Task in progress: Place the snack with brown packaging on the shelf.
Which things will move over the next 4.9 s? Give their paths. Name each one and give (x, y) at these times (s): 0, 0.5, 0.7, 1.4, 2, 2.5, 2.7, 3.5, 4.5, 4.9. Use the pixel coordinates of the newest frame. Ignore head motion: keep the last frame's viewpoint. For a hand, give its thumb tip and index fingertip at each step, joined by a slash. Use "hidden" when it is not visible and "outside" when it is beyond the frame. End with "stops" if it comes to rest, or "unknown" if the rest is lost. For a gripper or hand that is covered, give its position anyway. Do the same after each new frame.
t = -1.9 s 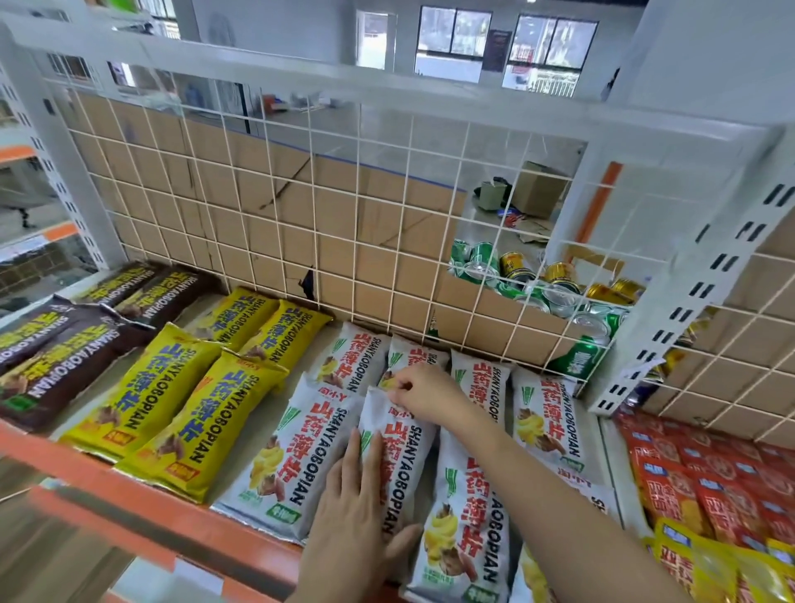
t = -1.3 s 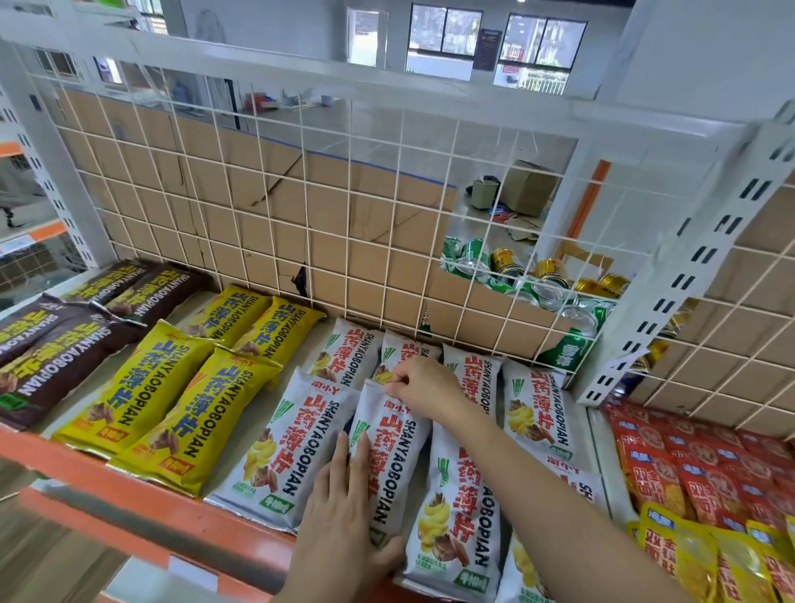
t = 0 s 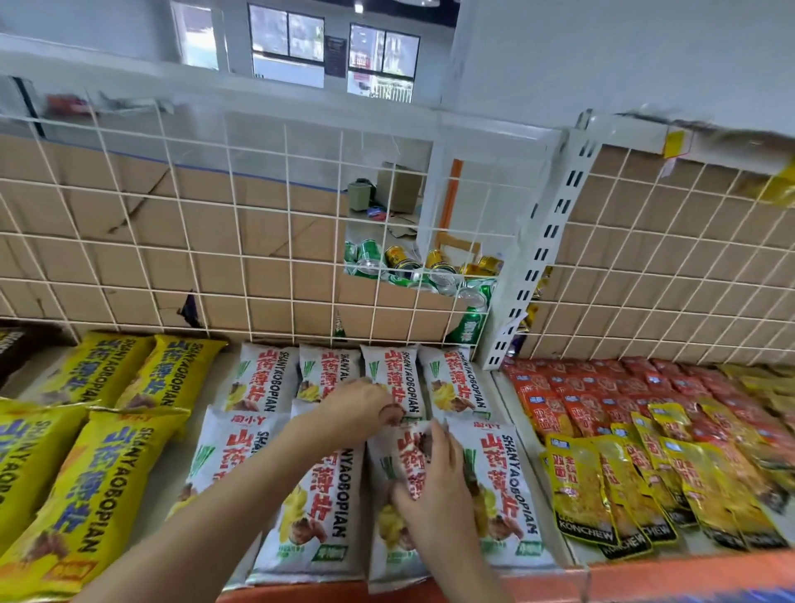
white yam chip bag: (497, 490) (497, 490) (497, 490) (497, 490) (497, 490) (497, 490) (497, 490) (491, 479) (484, 473) (478, 480)
left hand: (402, 403)/(397, 411) (406, 401)/(395, 411) (400, 398)/(392, 410) (405, 394)/(401, 399) (426, 400)/(417, 406) (422, 403)/(419, 403) (430, 387)/(435, 384) (465, 399)/(465, 412) (448, 406)/(454, 384) (450, 504)/(426, 450)
right hand: (392, 469)/(436, 403) (364, 492)/(440, 419) (364, 505)/(446, 430) (360, 508)/(469, 457) (338, 570)/(429, 484) (350, 543)/(428, 479) (428, 511)/(461, 456) (444, 545)/(502, 461) (467, 480)/(493, 425) (458, 498)/(474, 420)

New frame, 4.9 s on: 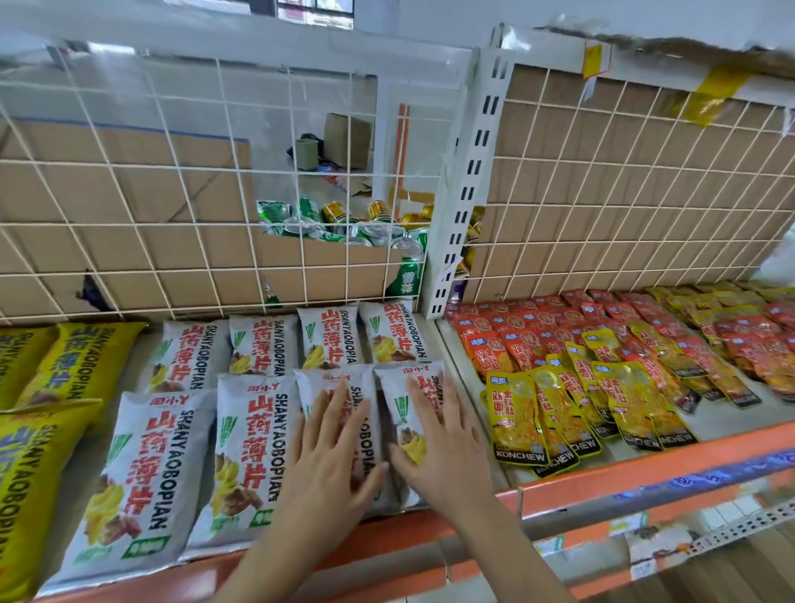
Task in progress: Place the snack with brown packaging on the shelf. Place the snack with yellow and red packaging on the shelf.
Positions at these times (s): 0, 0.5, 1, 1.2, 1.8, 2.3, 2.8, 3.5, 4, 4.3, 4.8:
yellow Konchew snack packet: (514, 418) (514, 418) (514, 418) (514, 418) (514, 418) (514, 418) (519, 423) (511, 428) (518, 418) (537, 408) (621, 399)
yellow Konchew snack packet: (569, 413) (569, 413) (569, 413) (569, 413) (569, 413) (569, 413) (558, 413) (559, 410) (594, 378) (667, 401) outside
left hand: (387, 451)/(365, 404) (393, 479)/(374, 417) (432, 483)/(386, 423) (455, 519)/(406, 453) (535, 437)/(486, 403) (534, 402)/(519, 376) (543, 399)/(497, 367) (503, 387)/(500, 381) (499, 364)/(505, 367) (521, 350)/(527, 354) (618, 343)/(602, 333)
right hand: (393, 445)/(409, 369) (423, 430)/(445, 366) (581, 464)/(561, 410) (659, 484)/(622, 419) (701, 445)/(677, 403) (600, 382)/(565, 352) (540, 373)/(526, 355) (543, 362)/(550, 363) (601, 335)/(599, 338) (679, 359)/(682, 361) outside

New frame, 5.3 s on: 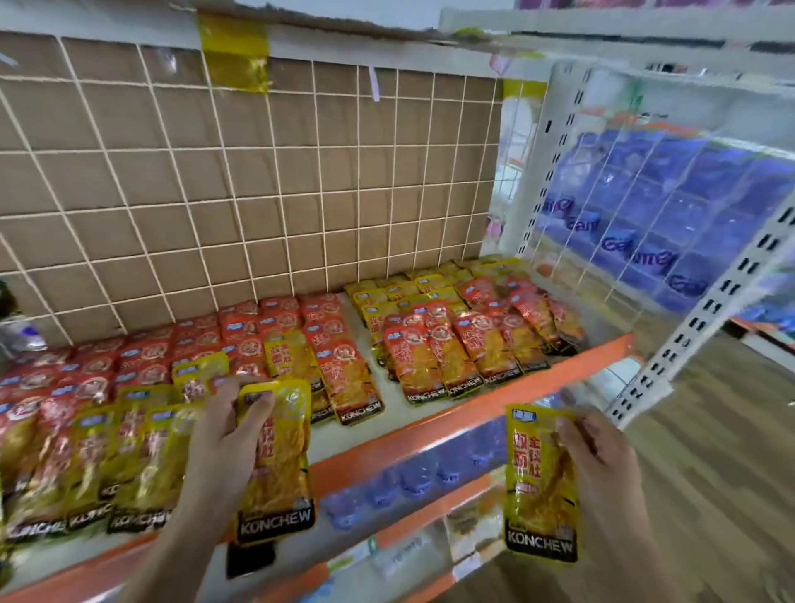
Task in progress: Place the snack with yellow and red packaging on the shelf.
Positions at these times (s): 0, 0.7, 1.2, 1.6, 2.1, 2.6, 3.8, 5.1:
yellow Konchew snack packet: (275, 460) (393, 365) (404, 337) (432, 303) (431, 284) (423, 286) hidden hidden
yellow Konchew snack packet: (542, 482) (578, 396) (520, 331) (474, 303) (456, 289) (450, 294) (451, 288) (451, 288)
red Konchew snack packet: (414, 361) (414, 361) (414, 361) (414, 361) (414, 361) (414, 361) (416, 370) (283, 543)
red Konchew snack packet: (452, 354) (452, 354) (452, 354) (452, 354) (452, 354) (452, 354) (453, 361) (439, 401)
left hand: (272, 387)/(267, 375) (379, 326)/(385, 318) (386, 310)/(389, 305) (416, 294)/(417, 284) (424, 285)/(414, 269) (418, 277)/(417, 264) (424, 341)/(396, 320) (250, 503)/(233, 494)
right hand: (557, 420)/(554, 434) (585, 349)/(582, 354) (517, 293)/(521, 292) (472, 274)/(472, 276) (461, 259)/(459, 259) (445, 270)/(444, 263) (436, 332)/(431, 316) (433, 359)/(432, 360)

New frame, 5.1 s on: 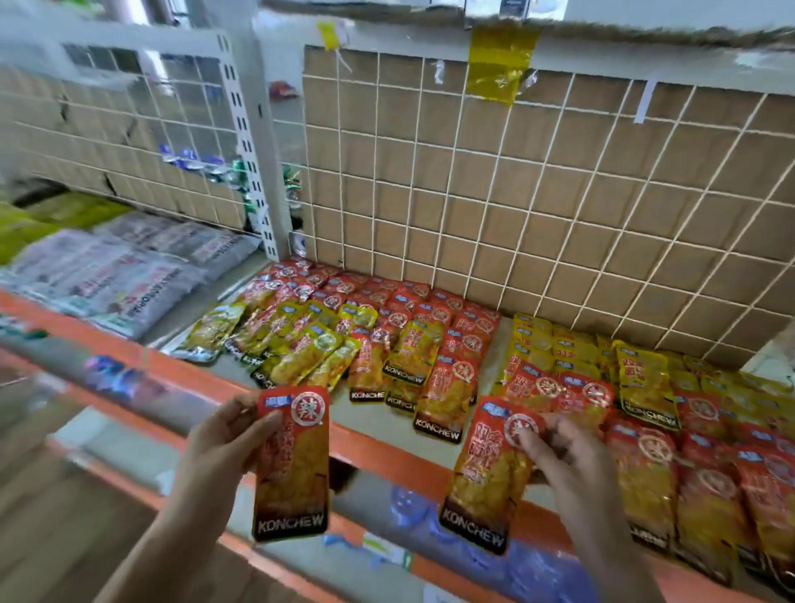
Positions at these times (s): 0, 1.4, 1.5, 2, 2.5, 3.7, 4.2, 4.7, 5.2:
yellow Konchew snack packet: (209, 332) (209, 332) (209, 332) (209, 332) (209, 332) (181, 315) (182, 313) (229, 308) (345, 343)
yellow Konchew snack packet: (302, 357) (302, 357) (302, 357) (302, 357) (302, 357) (308, 373) (310, 355) (398, 398) (546, 474)
red Konchew snack packet: (292, 463) (256, 290) (266, 291) (268, 293) (256, 284) stops
red Konchew snack packet: (492, 475) (293, 304) (296, 303) (297, 298) (288, 289) stops
left hand: (288, 415)/(286, 402) (251, 257)/(250, 252) (262, 257)/(262, 251) (265, 269)/(268, 256) (230, 311)/(235, 290) (194, 303)/(189, 297) (189, 302)/(188, 295) (238, 293)/(238, 288) (362, 320)/(358, 325)
right hand: (518, 430)/(513, 429) (305, 277)/(313, 274) (307, 276)/(318, 272) (303, 269)/(319, 263) (302, 301)/(309, 292) (307, 336)/(316, 324) (317, 313)/(316, 318) (422, 358)/(404, 349) (575, 422)/(565, 427)

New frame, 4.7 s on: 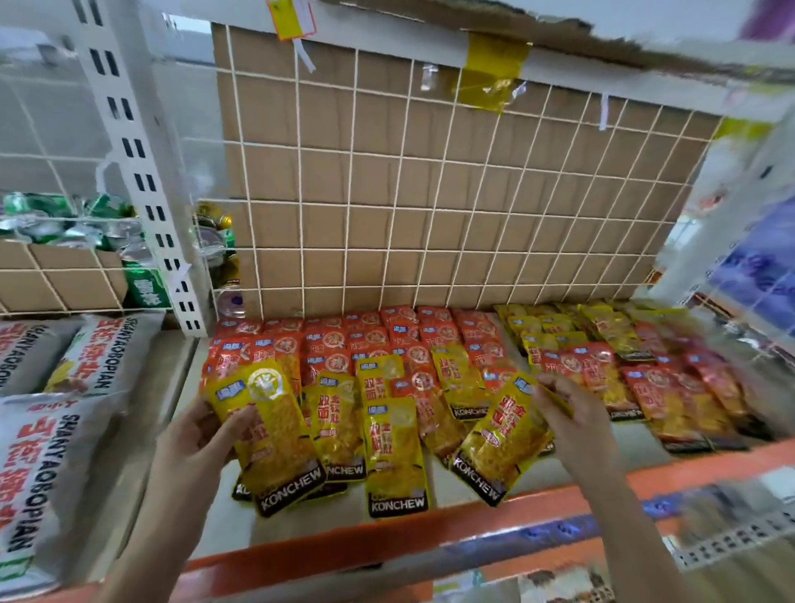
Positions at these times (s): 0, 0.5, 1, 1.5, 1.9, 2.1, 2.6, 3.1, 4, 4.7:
yellow Konchew snack packet: (267, 435) (458, 414) (575, 421) (583, 427) (592, 427) stops
yellow Konchew snack packet: (503, 438) (636, 434) (674, 413) (642, 410) (631, 422) stops
red Konchew snack packet: (562, 370) (562, 370) (562, 370) (562, 370) (562, 370) (562, 370) (567, 367) (585, 343) (552, 456) (346, 505)
red Konchew snack packet: (606, 377) (606, 377) (606, 377) (606, 377) (606, 377) (606, 377) (602, 361) (633, 337) (693, 396) (542, 409)
left hand: (248, 407)/(251, 399) (465, 376)/(444, 382) (566, 391)/(563, 383) (578, 402)/(560, 371) (581, 380)/(563, 351) (570, 352)/(563, 333) (570, 357)/(560, 344) (571, 315)/(574, 312) (520, 395)/(518, 397) (320, 433)/(311, 435)
right hand: (527, 388)/(525, 389) (649, 387)/(654, 395) (672, 367)/(679, 370) (623, 362)/(627, 365) (606, 364)/(600, 353) (606, 342)/(596, 322) (589, 346)/(584, 338) (620, 312)/(625, 315) (652, 343)/(659, 353) (518, 358)/(519, 362)

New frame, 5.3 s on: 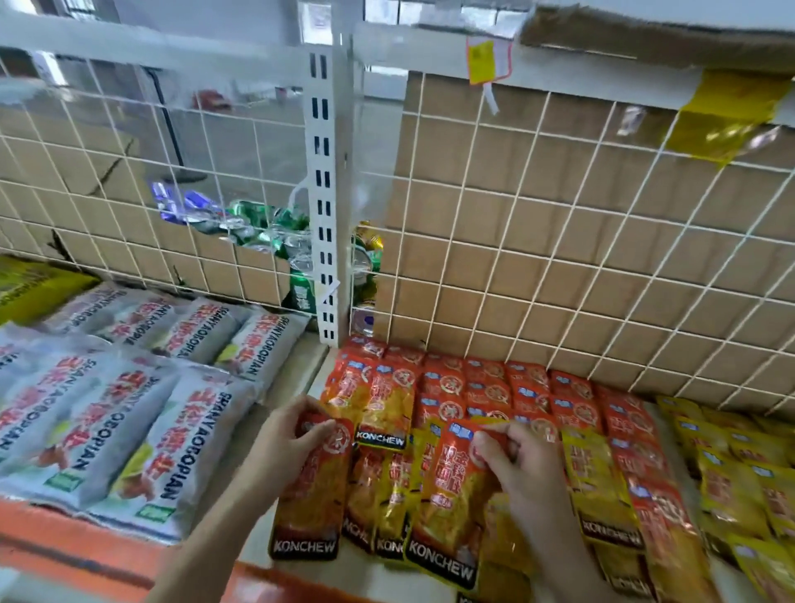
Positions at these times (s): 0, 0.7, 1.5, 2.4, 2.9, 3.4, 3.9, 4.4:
red Konchew snack packet: (313, 487) (284, 505) (289, 476) (289, 476) (289, 476) (289, 476) hidden hidden
red Konchew snack packet: (455, 501) (340, 508) (340, 536) (340, 536) (340, 536) (340, 536) hidden hidden
yellow Konchew snack packet: (437, 479) (437, 479) (437, 479) (430, 494) (408, 507) (413, 499) (542, 514) (753, 579)
yellow Konchew snack packet: (507, 541) (507, 541) (507, 541) (495, 555) (494, 534) outside outside outside
left hand: (334, 419)/(330, 418) (333, 437)/(328, 422) (447, 438)/(444, 390) (439, 425)/(435, 428) (414, 438)/(408, 444) (417, 423)/(418, 427) (542, 439)/(552, 447) (750, 494)/(730, 500)
right hand: (472, 434)/(469, 441) (349, 440)/(364, 425) (485, 487)/(516, 450) (483, 493)/(506, 471) (527, 480)/(533, 492) (764, 600)/outside outside outside

